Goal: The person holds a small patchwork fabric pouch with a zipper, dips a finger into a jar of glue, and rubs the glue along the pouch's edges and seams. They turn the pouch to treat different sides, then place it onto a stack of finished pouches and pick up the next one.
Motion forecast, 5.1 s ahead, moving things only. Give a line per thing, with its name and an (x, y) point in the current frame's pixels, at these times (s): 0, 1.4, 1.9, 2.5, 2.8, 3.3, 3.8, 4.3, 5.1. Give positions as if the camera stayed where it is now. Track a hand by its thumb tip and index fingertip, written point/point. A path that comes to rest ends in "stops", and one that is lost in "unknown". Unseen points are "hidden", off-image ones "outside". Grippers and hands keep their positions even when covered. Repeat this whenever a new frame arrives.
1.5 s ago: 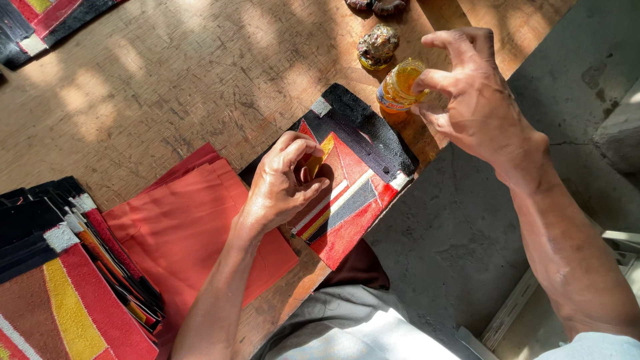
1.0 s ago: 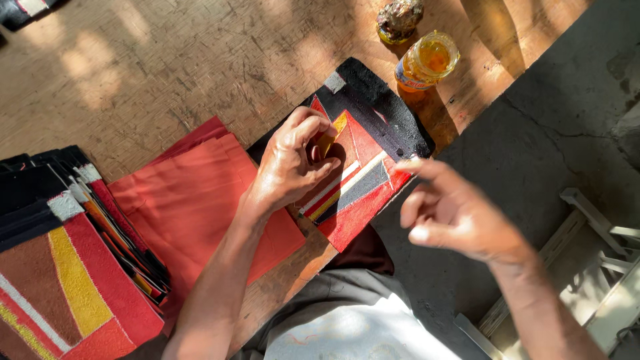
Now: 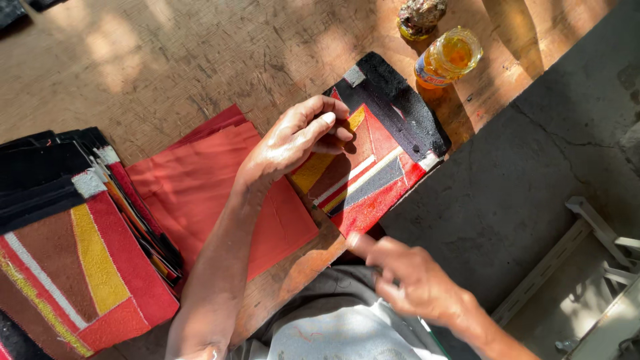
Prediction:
patchwork zipper pouch with red, yellow and black wedges: (366, 148) (369, 150) (365, 156) (317, 115) (359, 128) (378, 138) (374, 137) stops
left hand: (331, 117)/(344, 116) (377, 136)/(345, 75) (365, 109)/(349, 90) (264, 107)/(266, 91) (304, 129)/(299, 112) (355, 170)/(338, 140) (348, 166)/(335, 135) (350, 175)/(328, 137) (348, 172)/(328, 136)
right hand: (381, 276)/(355, 238) (452, 210)/(432, 159) (435, 222)/(402, 174) (464, 97)/(459, 56) (476, 89)/(464, 59) (591, 128)/outside (430, 230)/(419, 175) (402, 253)/(381, 215) (409, 239)/(366, 211)

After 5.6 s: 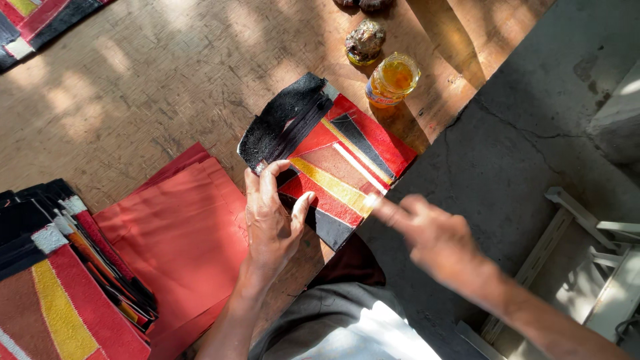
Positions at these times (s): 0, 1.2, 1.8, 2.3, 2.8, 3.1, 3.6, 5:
patchwork zipper pouch with red, yellow and black wedges: (325, 160) (325, 153) (326, 155) (325, 157) (324, 157) (323, 158) (323, 159) (283, 161)
left hand: (310, 196)/(285, 162) (311, 188)/(287, 157) (309, 190)/(288, 161) (309, 192)/(286, 159) (306, 191)/(285, 159) (305, 193)/(284, 158) (308, 193)/(278, 154) (239, 176)/(207, 153)
right hand: (415, 232)/(367, 204) (390, 115)/(381, 71) (486, 122)/(533, 55) (387, 235)/(367, 174) (377, 256)/(336, 214) (384, 257)/(335, 228) (414, 228)/(378, 188) (395, 104)/(385, 77)

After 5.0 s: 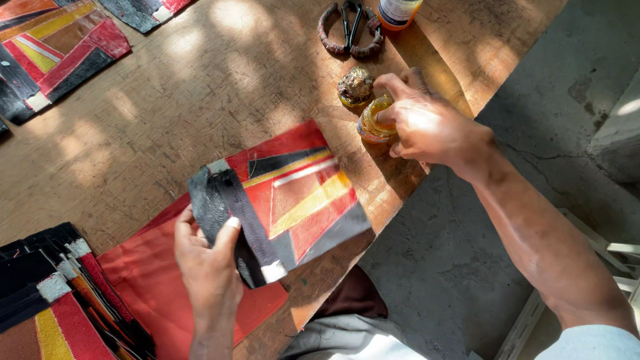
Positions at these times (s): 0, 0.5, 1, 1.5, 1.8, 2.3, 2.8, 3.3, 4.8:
patchwork zipper pouch with red, yellow and black wedges: (280, 203) (318, 211) (318, 217) stops
left hand: (237, 220)/(208, 198) (297, 248)/(274, 209) (296, 258)/(273, 218) (296, 260)/(262, 215) (296, 258)/(262, 212) (294, 260)/(262, 217) (294, 260)/(259, 216) (293, 260)/(255, 216) (293, 258)/(260, 214)
right hand: (386, 147)/(376, 122) (461, 154)/(464, 128) (405, 284)/(384, 236) (372, 322)/(347, 290) (377, 304)/(346, 256) (359, 323)/(320, 287) (408, 272)/(372, 223) (405, 274)/(370, 236) (372, 289)/(346, 231)

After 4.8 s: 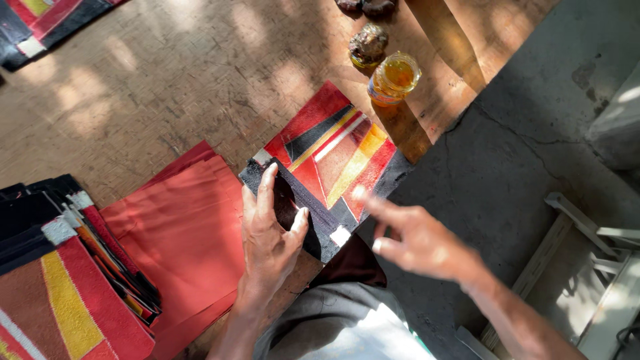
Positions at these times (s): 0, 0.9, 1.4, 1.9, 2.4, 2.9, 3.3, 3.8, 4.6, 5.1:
patchwork zipper pouch with red, yellow and black wedges: (326, 170) (322, 173) (320, 172) (322, 170) (324, 170) (326, 166) (313, 149) outside outside outside
left hand: (304, 210)/(272, 164) (304, 211)/(265, 166) (303, 211)/(264, 166) (304, 212)/(264, 165) (305, 211)/(264, 165) (305, 209)/(263, 162) (286, 207)/(285, 164) (50, 183)/outside (208, 24)/outside (205, 6)/outside
right hand: (381, 244)/(356, 187) (380, 258)/(335, 227) (358, 280)/(324, 243) (391, 261)/(344, 228) (430, 212)/(391, 173) (436, 199)/(413, 156) (389, 227)/(384, 185) (250, 188)/(245, 128) (293, 131)/(287, 76) (329, 141)/(327, 96)

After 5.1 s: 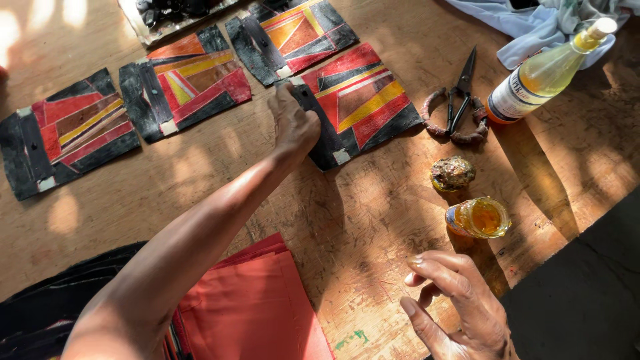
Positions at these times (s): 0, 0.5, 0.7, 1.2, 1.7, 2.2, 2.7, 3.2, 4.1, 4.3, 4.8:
patchwork zipper pouch with brown panel and white stripe: outside outside outside outside outside outside outside outside outside (370, 317) (340, 319)
black scissors with wrapped handles: (458, 102) (458, 105) (460, 104) (487, 106) (483, 110) stops
left hand: (307, 119)/(293, 88) (457, 155)/(459, 126) (470, 148)/(461, 129) (480, 151)/(474, 139) (396, 158)/(391, 121) (397, 121)/(395, 91) (253, 352)/(244, 337) outside outside/(176, 357) outside outside/(308, 308)
right hand: (407, 301)/(416, 262) (423, 300)/(434, 267) (429, 299)/(439, 266) (428, 302)/(437, 268) (418, 288)/(429, 245) (403, 324)/(424, 270) outside/(337, 338) outside outside/(411, 289) outside/(524, 327) outside/(492, 314)

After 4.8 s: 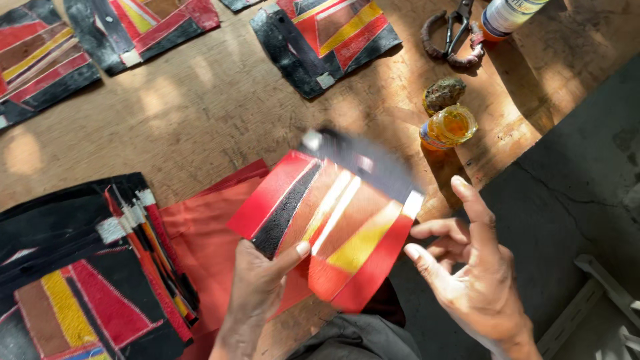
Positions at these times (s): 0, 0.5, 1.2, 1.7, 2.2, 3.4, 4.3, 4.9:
patchwork zipper pouch with brown panel and white stripe: (330, 220) (356, 179) (386, 177) (383, 183) (385, 193) (384, 199) (385, 190) (385, 192)
left hand: (309, 244)/(301, 202) (303, 204)/(292, 156) (349, 203)/(346, 179) (350, 204)/(346, 182) (344, 212)/(341, 184) (353, 221)/(343, 185) stops
right hand: (411, 252)/(464, 179) (451, 178)/(459, 126) (453, 161)/(447, 123) (467, 165)/(469, 135) (464, 258)/(461, 202) (400, 318)/(389, 268) (456, 261)/(441, 213) (460, 291)/(433, 245)

